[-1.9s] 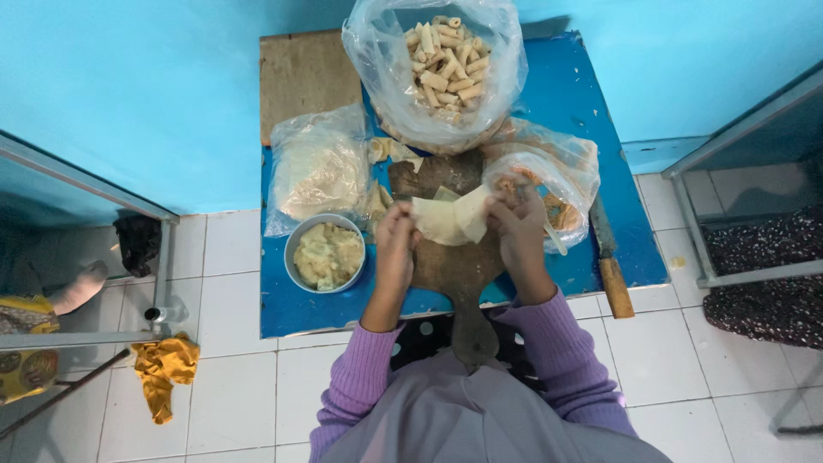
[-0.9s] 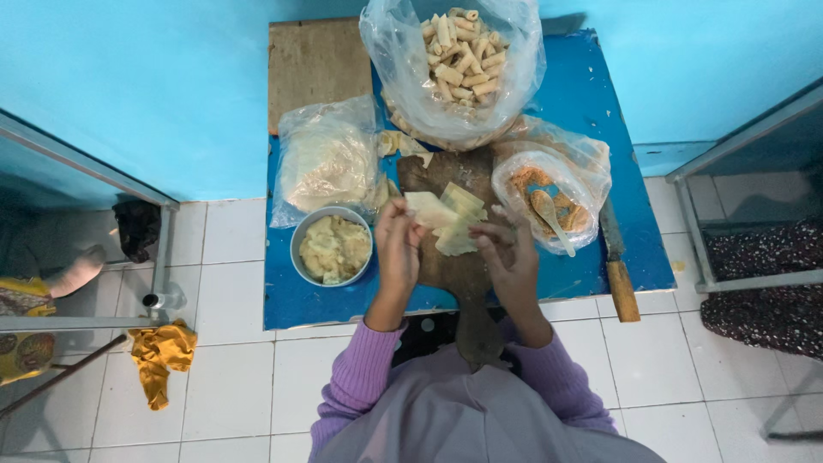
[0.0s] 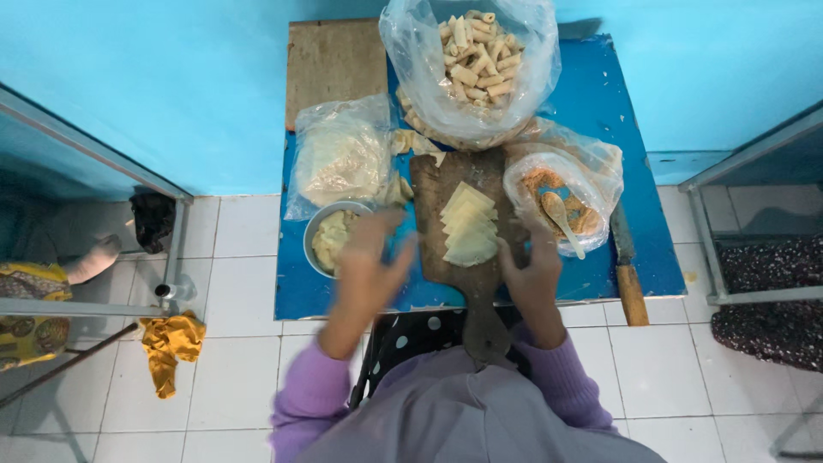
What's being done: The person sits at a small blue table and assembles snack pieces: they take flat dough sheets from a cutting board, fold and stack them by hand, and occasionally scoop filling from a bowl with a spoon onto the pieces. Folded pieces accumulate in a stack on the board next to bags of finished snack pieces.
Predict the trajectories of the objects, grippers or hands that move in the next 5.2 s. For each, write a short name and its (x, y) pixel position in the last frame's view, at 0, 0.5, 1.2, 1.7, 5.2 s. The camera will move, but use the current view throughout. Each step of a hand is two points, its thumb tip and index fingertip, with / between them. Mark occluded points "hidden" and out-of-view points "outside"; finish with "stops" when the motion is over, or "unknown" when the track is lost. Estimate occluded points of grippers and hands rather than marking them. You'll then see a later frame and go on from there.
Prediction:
clear plastic bag of dough sheets: (341, 157) (345, 148) (321, 144) (309, 150) (341, 155)
small stack of dough sheets: hidden hidden (342, 151) (333, 139) (542, 263)
left hand: (411, 237)/(398, 219) (371, 188)/(363, 145) (271, 102)/(270, 107) (254, 123)/(258, 127) outside
right hand: (499, 239)/(523, 213) (505, 247)/(515, 227) (388, 169)/(375, 152) (332, 153)/(300, 135) (557, 261)/(590, 224)

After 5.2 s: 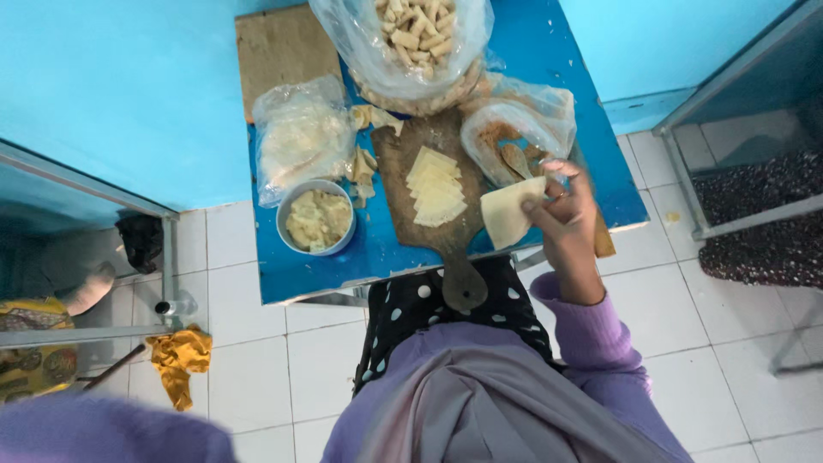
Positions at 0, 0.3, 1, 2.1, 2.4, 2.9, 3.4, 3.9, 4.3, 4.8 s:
small stack of dough sheets: (511, 211) (476, 211) (438, 216) (399, 228) (416, 223) (431, 229) (400, 234) stops
left hand: outside (314, 418)/(259, 425) (434, 233)/(438, 232) (387, 229)/(390, 220) (399, 233)/(412, 228) (433, 239)/(432, 238) (392, 238)/(391, 238) stops
right hand: (526, 208)/(550, 166) (492, 208)/(518, 170) (445, 238)/(468, 205) (446, 230)/(445, 216) (441, 250)/(454, 218) (456, 229)/(463, 202) (464, 224)/(462, 216) (459, 242)/(455, 233) (472, 209)/(476, 191) (461, 217)/(459, 195)

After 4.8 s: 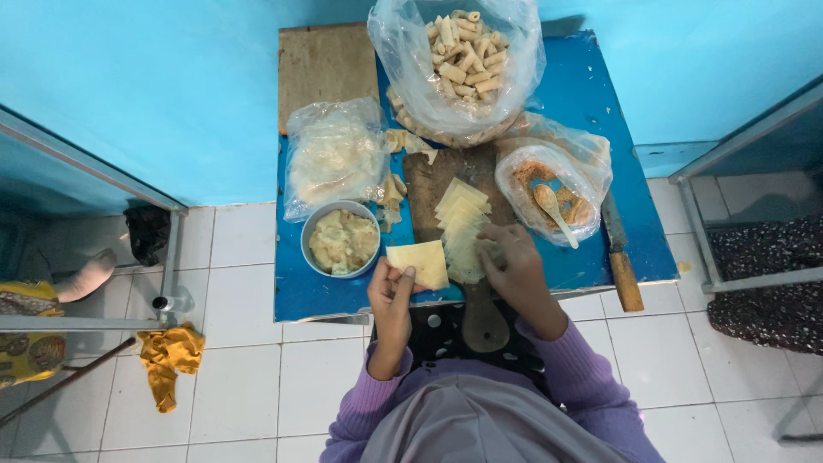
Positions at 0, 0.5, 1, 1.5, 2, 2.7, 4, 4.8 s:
bowl of pale paste: (341, 239) (341, 239) (341, 239) (350, 235) (373, 244) (373, 245) (346, 241) (346, 241)
small stack of dough sheets: (418, 265) (416, 265) (436, 229) (426, 172) stops
left hand: (410, 268)/(412, 262) (408, 269)/(408, 261) (406, 270)/(403, 250) (386, 256)/(301, 221) (396, 267)/(350, 237) (398, 266)/(360, 239) (400, 271)/(336, 247) (466, 284)/(464, 263)
right hand: (482, 252)/(484, 230) (472, 247)/(471, 219) (448, 228)/(445, 178) (423, 219)/(399, 208) (409, 257)/(387, 239) (413, 262)/(385, 248) (526, 223)/(484, 231) (479, 279)/(478, 234)

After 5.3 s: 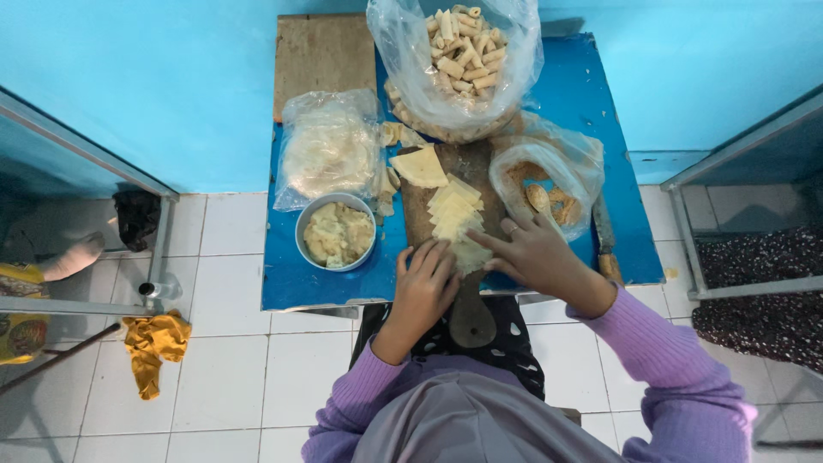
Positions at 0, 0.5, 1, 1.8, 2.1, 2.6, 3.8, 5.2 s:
left hand: (458, 276)/(453, 255) (460, 277)/(456, 249) (460, 272)/(458, 253) (461, 267)/(458, 255) (461, 269)/(460, 254) (460, 268)/(458, 253) (458, 271)/(457, 253) (441, 198)/(432, 179)
right hand: (485, 267)/(467, 230) (482, 264)/(459, 230) (478, 248)/(459, 206) (467, 216)/(463, 170) (477, 238)/(462, 206) (469, 211)/(461, 182) (496, 238)/(470, 222) (477, 200)/(453, 174)

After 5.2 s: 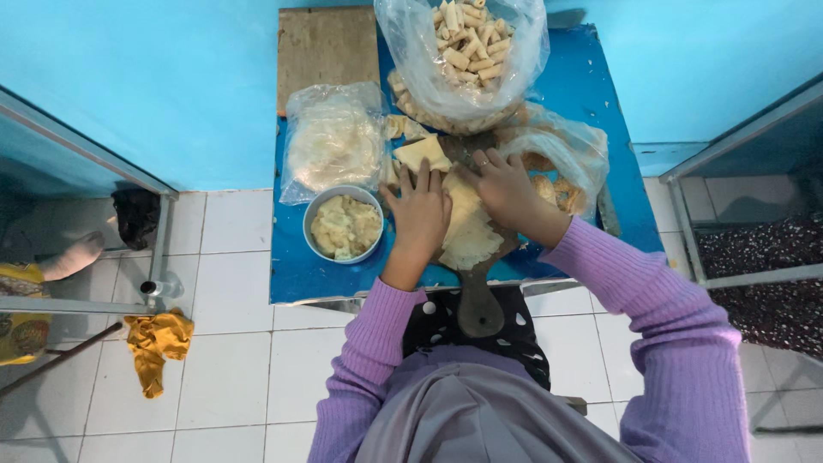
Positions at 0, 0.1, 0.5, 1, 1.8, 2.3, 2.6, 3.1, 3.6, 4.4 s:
white plastic spoon: hidden hidden hidden (548, 202) (547, 206) (561, 205) (526, 220) (481, 247) (517, 228) (557, 201)
small stack of dough sheets: (422, 156) (422, 155) (419, 148) (408, 169) stops
left hand: (445, 191)/(436, 172) (445, 192)/(436, 173) (446, 180)/(426, 150) (434, 199)/(414, 203) (455, 266)/(440, 257) (449, 263)/(438, 259) (442, 263)/(439, 257) (441, 253)/(434, 240) (448, 253)/(442, 244) (457, 266)/(463, 253)
right hand: (481, 192)/(457, 166) (484, 189)/(464, 160) (487, 183)/(470, 150) (557, 223)/(571, 189) (563, 211)/(578, 195) (582, 212)/(602, 198) (568, 235)/(585, 214) (517, 258)/(531, 240) (547, 250)/(558, 246) (483, 258)/(498, 229)

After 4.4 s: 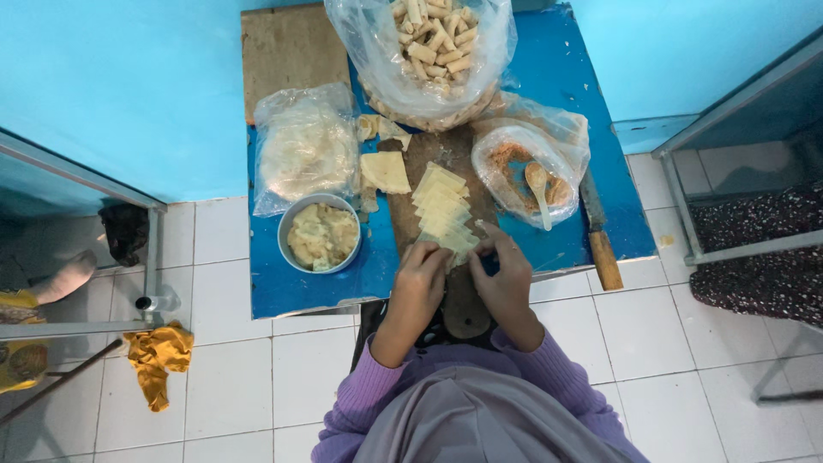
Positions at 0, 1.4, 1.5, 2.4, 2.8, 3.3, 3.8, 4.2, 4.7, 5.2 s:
thin dough sheet: hidden hidden hidden hidden hidden (445, 214) (446, 232) (443, 229) (453, 238) (453, 238)
thin dough sheet: (457, 252) (450, 250) (451, 253) (447, 251) (447, 245) (442, 234) (460, 216) (464, 226) hidden hidden
left hand: (444, 265)/(448, 251) (447, 275)/(446, 254) (447, 278)/(446, 254) (441, 263)/(444, 252) (438, 250)/(441, 243) (436, 242)/(434, 235) (436, 238)/(428, 207) (451, 245)/(428, 206) (438, 244)/(418, 221) (438, 249)/(420, 240)
right hand: (470, 253)/(483, 224) (463, 259)/(461, 239) (461, 254)/(465, 236) (458, 260)/(451, 231) (456, 247)/(448, 209) (447, 239)/(443, 213) (455, 219)/(465, 193) (463, 239)/(454, 196) (511, 147)/(546, 97) (540, 211)/(555, 193)

